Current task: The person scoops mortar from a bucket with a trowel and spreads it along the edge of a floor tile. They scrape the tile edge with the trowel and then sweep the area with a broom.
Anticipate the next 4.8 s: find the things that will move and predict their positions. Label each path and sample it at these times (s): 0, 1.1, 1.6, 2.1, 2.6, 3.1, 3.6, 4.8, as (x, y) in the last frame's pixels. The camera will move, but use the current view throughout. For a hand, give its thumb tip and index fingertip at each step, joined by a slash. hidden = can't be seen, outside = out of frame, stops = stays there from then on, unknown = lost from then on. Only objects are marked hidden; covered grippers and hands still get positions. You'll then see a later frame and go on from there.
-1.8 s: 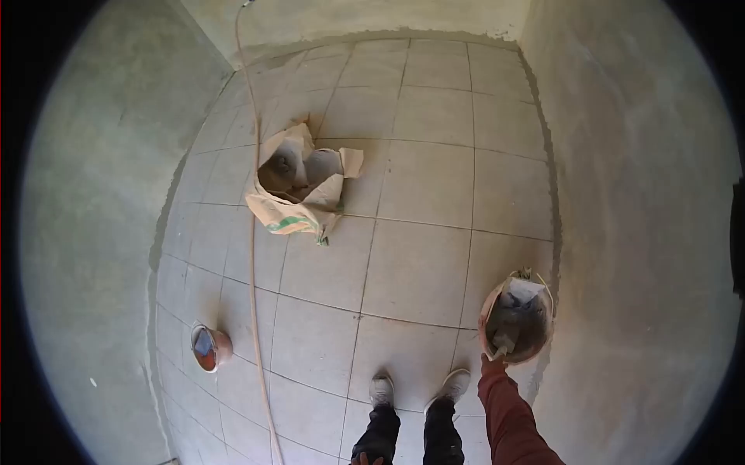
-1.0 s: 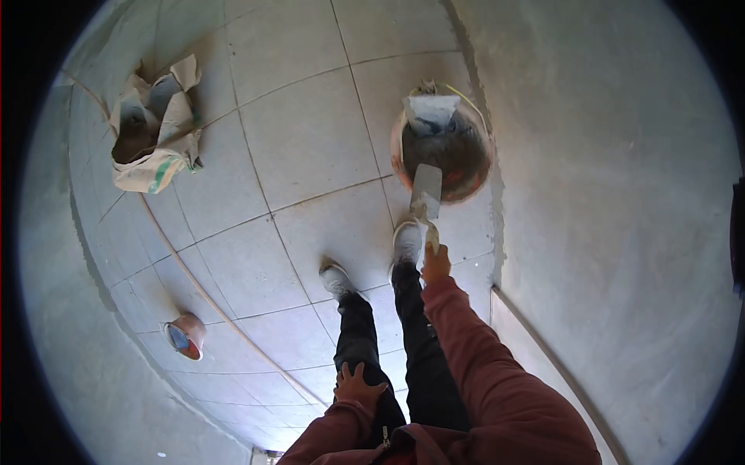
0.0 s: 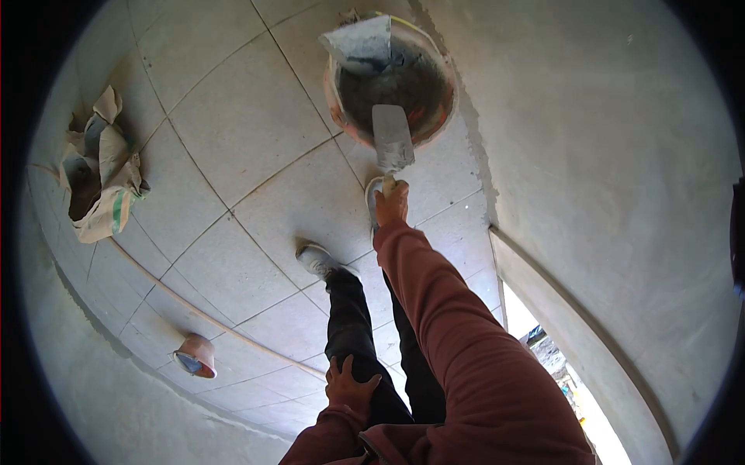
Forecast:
metal trowel with pale handle: (392, 146) (391, 148) (355, 223) (369, 155) (419, 273) (458, 338) (511, 382) (498, 311)
left hand: (379, 380)/(349, 358) (380, 372)/(354, 354) (378, 371)/(352, 353) (365, 376)/(340, 357) (359, 385)/(342, 363) (410, 385)/(400, 372) (465, 436)/(454, 436) (440, 312)/(442, 301)
right hand: (377, 190)/(395, 183) (382, 197)/(378, 198) (357, 251)/(354, 263) (348, 196)/(366, 179) (390, 313)/(403, 302) (448, 366)/(453, 353) (499, 400)/(500, 396) (503, 324)/(504, 318)

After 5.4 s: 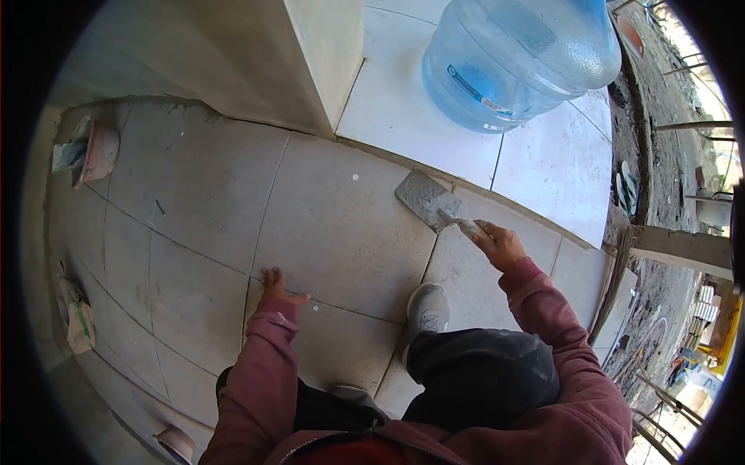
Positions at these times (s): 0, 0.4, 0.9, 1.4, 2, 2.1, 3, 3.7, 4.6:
metal trowel with pale handle: (433, 206) (421, 199) (405, 218) (448, 197) (458, 193) (434, 181) (424, 185) (430, 188) (391, 166)
right hand: (477, 238)/(480, 228) (464, 229)/(464, 216) (433, 283)/(433, 261) (446, 243)/(456, 236) (461, 237)/(470, 233) (441, 227)/(451, 220) (419, 233)/(433, 229) (426, 237)/(440, 233) (396, 216)/(411, 208)

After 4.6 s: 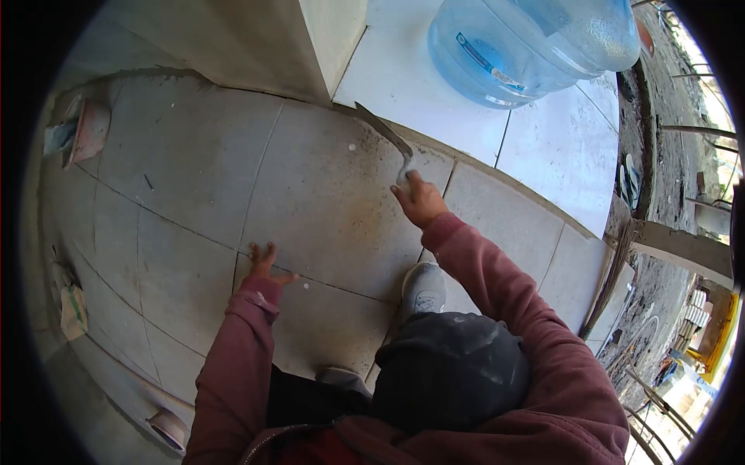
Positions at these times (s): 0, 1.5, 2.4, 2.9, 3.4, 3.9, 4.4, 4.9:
metal trowel with pale handle: (391, 136) (395, 149) (353, 125) (382, 145) (405, 151) (409, 151) (410, 157) (406, 160)
right hand: (395, 189)/(410, 181) (389, 200)/(405, 197) (368, 173)/(382, 163) (414, 186)/(423, 176) (423, 193)/(436, 189) (426, 195)/(438, 189) (431, 201)/(443, 196) (430, 195)/(442, 191)

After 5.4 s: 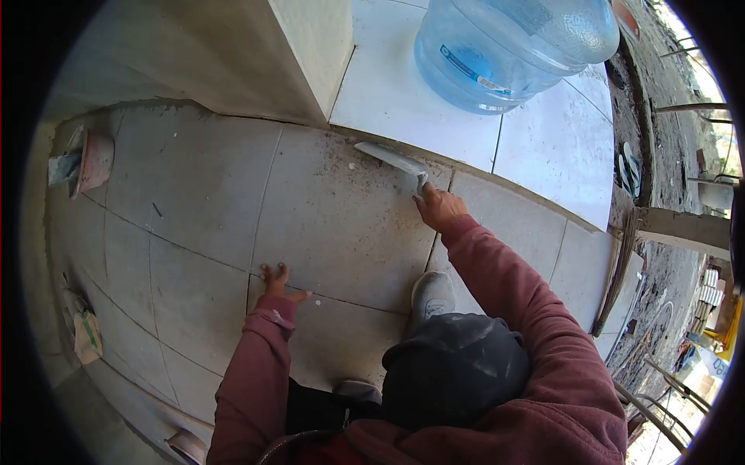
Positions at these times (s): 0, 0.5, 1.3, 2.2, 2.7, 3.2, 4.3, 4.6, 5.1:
metal trowel with pale handle: (397, 162) (380, 157) (467, 200) (415, 175) (413, 180) (425, 178) (396, 174) (341, 158) hidden
right hand: (415, 204)/(427, 198) (402, 194)/(414, 191) (479, 236)/(491, 234) (442, 213)/(452, 209) (438, 208)/(448, 204) (449, 208)/(460, 205) (421, 215)/(432, 213) (380, 196)/(380, 180) (483, 279)/(494, 259)

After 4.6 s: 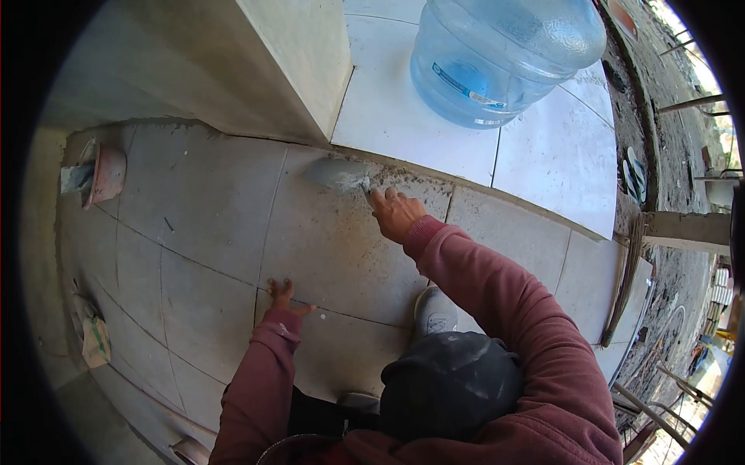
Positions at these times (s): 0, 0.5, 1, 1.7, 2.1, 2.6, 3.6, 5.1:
metal trowel with pale handle: (342, 177) hidden hidden hidden hidden (523, 261) (433, 191) (436, 194)
left hand: (314, 310)/(286, 278) (303, 300)/(288, 287) unknown
right hand: (380, 213)/(380, 197) (485, 293)/(495, 272) (442, 210)/(441, 177) (374, 210)/(368, 177) (362, 225)/(361, 191) (521, 314)/(534, 299) (456, 227)/(468, 219) (453, 232)/(464, 226)

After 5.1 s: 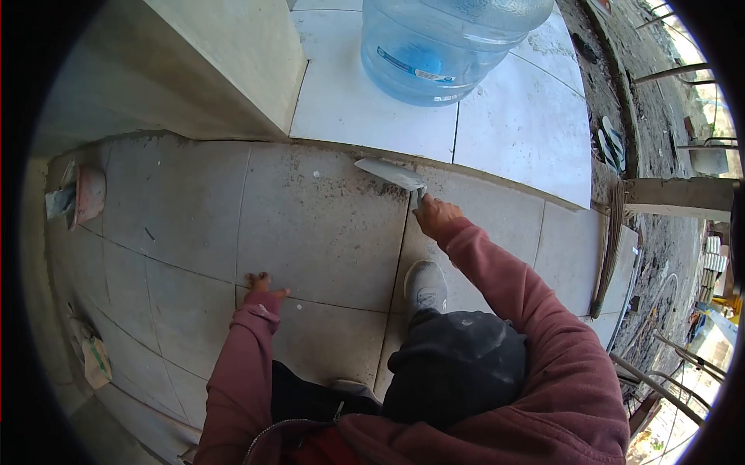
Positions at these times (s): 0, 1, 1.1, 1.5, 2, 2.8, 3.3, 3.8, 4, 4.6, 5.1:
metal trowel with pale handle: (396, 176) (391, 166) (375, 165) (360, 162) (330, 154) (435, 176) (499, 218) (517, 225) (489, 200) (401, 182) (432, 198)
right hand: (416, 211)/(427, 205) (403, 200)/(415, 206) (391, 202)/(403, 208) (367, 199)/(381, 204) (342, 188)/(356, 190) (446, 206)/(456, 211) (494, 248)/(499, 258) (511, 254)/(513, 265) (499, 229)/(506, 235) (431, 215)/(440, 208) (451, 232)/(460, 229)

